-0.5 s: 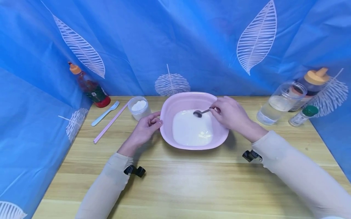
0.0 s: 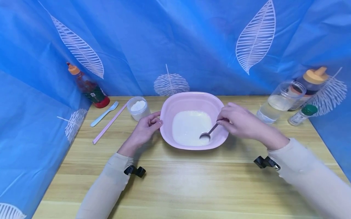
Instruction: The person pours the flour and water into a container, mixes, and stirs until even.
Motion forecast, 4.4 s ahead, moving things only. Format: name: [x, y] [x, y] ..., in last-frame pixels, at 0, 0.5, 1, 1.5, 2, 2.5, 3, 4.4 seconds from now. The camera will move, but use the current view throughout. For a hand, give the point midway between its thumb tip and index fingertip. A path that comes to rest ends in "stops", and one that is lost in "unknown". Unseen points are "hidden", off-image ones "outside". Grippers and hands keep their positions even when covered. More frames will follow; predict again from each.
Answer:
metal spoon: [211, 131] [208, 115] [194, 127] [210, 118] [194, 118] [203, 132] [210, 120] [195, 113]
right hand: [218, 124] [214, 114] [202, 121] [216, 114] [202, 116] [210, 125] [215, 115] [202, 114]

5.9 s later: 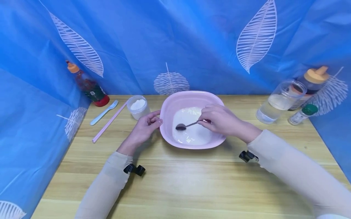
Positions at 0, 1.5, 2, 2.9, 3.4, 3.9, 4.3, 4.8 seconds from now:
metal spoon: [190, 125] [207, 113] [192, 126] [215, 114] [212, 118] [216, 115] [216, 119] [209, 121]
right hand: [200, 124] [218, 113] [203, 129] [224, 114] [223, 117] [227, 112] [226, 114] [221, 116]

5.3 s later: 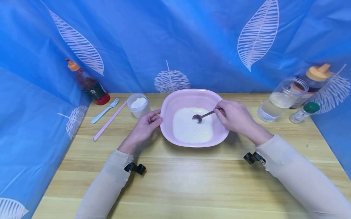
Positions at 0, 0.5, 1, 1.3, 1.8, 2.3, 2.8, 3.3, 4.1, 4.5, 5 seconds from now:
metal spoon: [206, 115] [201, 118] [212, 114] [202, 125] [191, 111] [187, 123] [187, 120] [214, 112] [195, 112] [218, 118] [187, 123]
right hand: [217, 111] [214, 113] [223, 110] [213, 119] [199, 112] [196, 124] [198, 120] [225, 112] [205, 113] [228, 117] [199, 122]

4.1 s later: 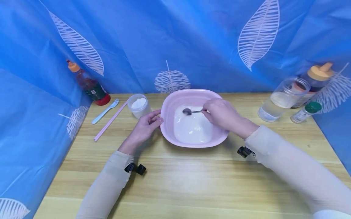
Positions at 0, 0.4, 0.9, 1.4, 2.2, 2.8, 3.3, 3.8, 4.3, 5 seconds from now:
metal spoon: [195, 112] [218, 118] [187, 123] [214, 114] [200, 111] [197, 131] [204, 111] [205, 131] [202, 112] [197, 132]
right hand: [205, 113] [228, 117] [199, 122] [226, 114] [211, 113] [211, 128] [216, 112] [220, 128] [215, 113] [210, 129]

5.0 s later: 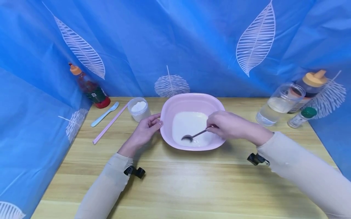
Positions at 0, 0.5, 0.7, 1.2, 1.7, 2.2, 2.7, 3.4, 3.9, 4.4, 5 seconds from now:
metal spoon: [196, 134] [203, 114] [214, 119] [191, 129] [199, 116] [197, 116] [197, 126] [198, 118] [190, 118] [208, 118] [193, 122]
right hand: [209, 132] [215, 115] [225, 119] [204, 128] [210, 116] [209, 117] [210, 126] [210, 119] [201, 117] [220, 120] [205, 122]

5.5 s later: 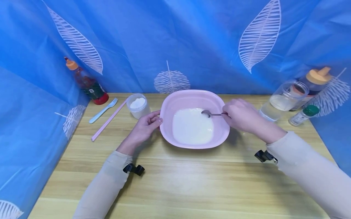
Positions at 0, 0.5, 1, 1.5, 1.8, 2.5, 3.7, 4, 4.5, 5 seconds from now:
metal spoon: [214, 114] [194, 124] [213, 114] [191, 126] [202, 112] [187, 128] [189, 128] [193, 112] [217, 124] [189, 122]
right hand: [226, 117] [207, 124] [221, 112] [202, 121] [211, 113] [197, 125] [201, 124] [203, 112] [228, 120] [200, 121]

